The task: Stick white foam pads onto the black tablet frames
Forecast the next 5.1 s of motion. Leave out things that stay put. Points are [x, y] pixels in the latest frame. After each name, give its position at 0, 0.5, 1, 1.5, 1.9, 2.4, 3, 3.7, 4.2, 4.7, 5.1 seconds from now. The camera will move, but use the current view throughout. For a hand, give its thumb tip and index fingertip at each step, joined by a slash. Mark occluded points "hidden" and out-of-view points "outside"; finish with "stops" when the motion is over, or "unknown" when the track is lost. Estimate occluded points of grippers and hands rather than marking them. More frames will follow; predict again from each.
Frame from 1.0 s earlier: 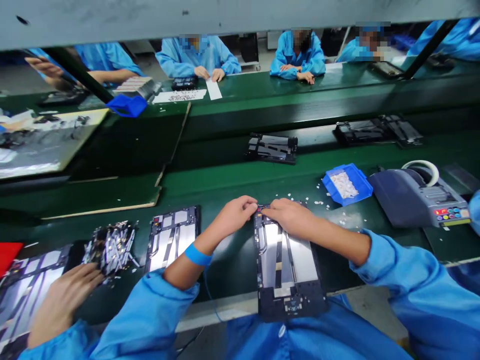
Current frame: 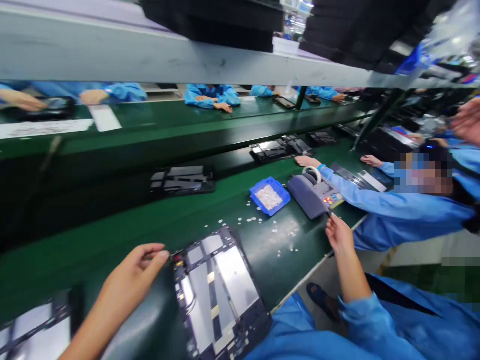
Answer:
black tablet frame with silver panels: [217, 298] [217, 298] [221, 306] [222, 306] [225, 306] [228, 304] [229, 305] [143, 346] outside outside outside
black tablet frame with silver panels: [182, 180] [182, 180] [182, 180] [182, 180] [182, 180] [182, 180] [182, 180] [182, 180] [168, 191] [147, 208] [121, 228]
small strip of tape: [329, 214] [188, 273] [183, 258] hidden hidden hidden hidden hidden hidden hidden hidden
left hand: [173, 253]/[167, 252] [178, 273]/[179, 277] [171, 272]/[177, 275] [174, 268]/[179, 272] [180, 257]/[184, 262] [183, 257]/[182, 261] [187, 262]/[181, 249] [73, 359]/[65, 336] outside [130, 272]/[126, 265] [121, 255]/[132, 242]
right hand: [327, 213]/[329, 219] [193, 271]/[189, 279] [201, 254]/[192, 254] [203, 254]/[191, 255] [205, 252]/[194, 253] [205, 252]/[196, 254] [201, 254]/[188, 255] [222, 283]/[207, 263] unknown

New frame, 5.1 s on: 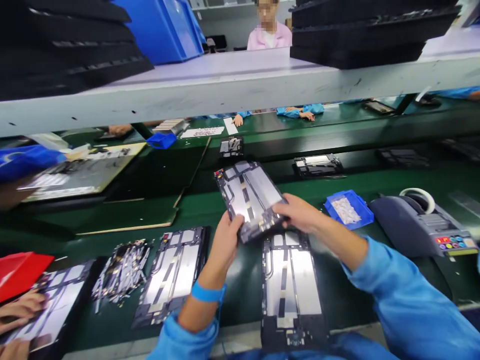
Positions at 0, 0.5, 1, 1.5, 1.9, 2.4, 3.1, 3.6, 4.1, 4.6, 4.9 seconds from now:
black tablet frame with silver panels: [251, 198] [297, 288] [303, 294] [298, 295] [296, 294] [298, 293] [299, 292] [299, 294] stops
left hand: [242, 215]/[244, 209] [268, 311]/[264, 278] [264, 240]/[276, 241] [267, 243]/[270, 236] [268, 244]/[271, 244] [270, 249]/[273, 249] [272, 242]/[267, 243] [272, 249]/[271, 250] [263, 245]/[263, 244] [264, 246]/[272, 239] [264, 247]/[273, 241]
right hand: [270, 210]/[272, 207] [327, 322]/[335, 326] [310, 259]/[307, 264] [277, 237]/[274, 241] [276, 242]/[274, 246] [277, 243]/[275, 246] [297, 235]/[292, 236] [279, 246]/[276, 251] [330, 218]/[327, 222] [277, 233]/[280, 240] [278, 234]/[280, 239]

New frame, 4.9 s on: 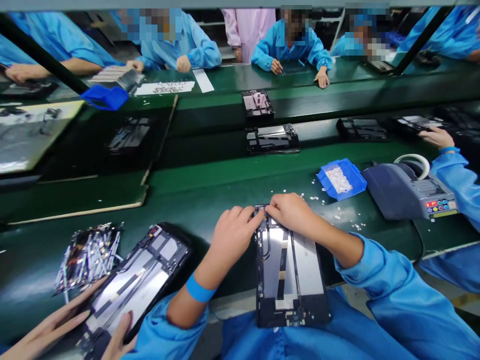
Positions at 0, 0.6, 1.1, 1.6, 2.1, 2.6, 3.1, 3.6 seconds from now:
black tablet frame with silver panels: [289, 266] [291, 268] [290, 247] [292, 268] stops
small strip of tape: hidden hidden [425, 223] [406, 224] [258, 216] [260, 214] hidden hidden
left hand: [254, 223]/[264, 216] [262, 207]/[262, 209] [274, 205]/[261, 208] [261, 211]/[253, 206] [252, 215]/[251, 220] [253, 219]/[253, 224] [260, 212]/[260, 219] [259, 212]/[260, 215]
right hand: [270, 208]/[272, 213] [288, 219]/[275, 214] [435, 215]/[431, 219] [402, 220]/[399, 226] [269, 218]/[260, 220] [274, 218]/[265, 215] stops

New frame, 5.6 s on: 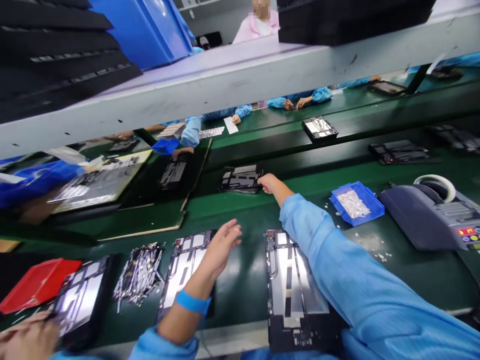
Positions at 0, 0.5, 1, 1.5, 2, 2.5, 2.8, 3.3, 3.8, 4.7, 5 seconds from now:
black tablet frame with silver panels: hidden [232, 180] [254, 208] [300, 293] [299, 299] [302, 298] [299, 296] stops
left hand: [238, 225]/[235, 220] [236, 189]/[238, 192] [242, 232]/[244, 226] [272, 309]/[267, 278] [256, 246]/[271, 236] [260, 246]/[267, 248] [265, 246]/[267, 244] [266, 250]/[271, 251] [264, 246]/[265, 245] [267, 251]/[264, 253] [267, 249]/[264, 251]

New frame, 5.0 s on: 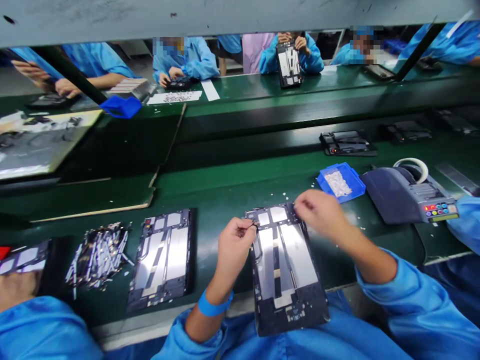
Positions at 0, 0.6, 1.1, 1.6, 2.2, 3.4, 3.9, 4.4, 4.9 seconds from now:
small strip of tape: hidden hidden hidden hidden hidden [420, 219] [440, 220] [344, 215] [278, 212]
left hand: [253, 227]/[250, 230] [255, 229]/[254, 230] [239, 228]/[241, 227] [241, 228]/[249, 219] [240, 225]/[251, 221] unknown
right hand: [300, 205]/[298, 209] [269, 220]/[267, 224] [286, 207]/[284, 212] [255, 214]/[261, 220] [267, 227]/[254, 225] [434, 225]/[425, 233] [461, 217]/[438, 230] [350, 217]/[344, 220] [282, 214]/[275, 214]

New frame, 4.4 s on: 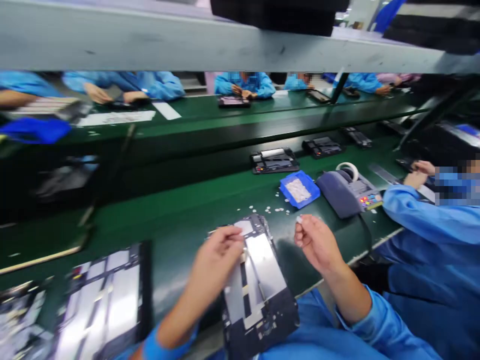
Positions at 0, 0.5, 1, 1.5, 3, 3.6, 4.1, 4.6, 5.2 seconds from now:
black tablet frame with silver panels: [253, 285] [253, 285] [251, 285] [254, 285] [229, 289] [56, 338] [77, 327] stops
black tablet frame with silver panels: [274, 160] [274, 160] [274, 160] [274, 160] [274, 160] [251, 165] [233, 169] [237, 280] [258, 284]
small strip of tape: [299, 220] [240, 228] [218, 234] hidden hidden hidden hidden hidden hidden
left hand: [244, 242]/[241, 235] [201, 246]/[198, 251] [214, 238]/[214, 243] [215, 234]/[218, 239] [187, 277]/[182, 253] [37, 323]/[33, 319] [82, 294]/[67, 278] [218, 266]/[220, 250] [211, 265]/[206, 242]
right hand: [302, 220]/[301, 224] [245, 230]/[237, 231] [234, 233]/[223, 233] [234, 232]/[225, 233] [248, 248]/[239, 229] unknown

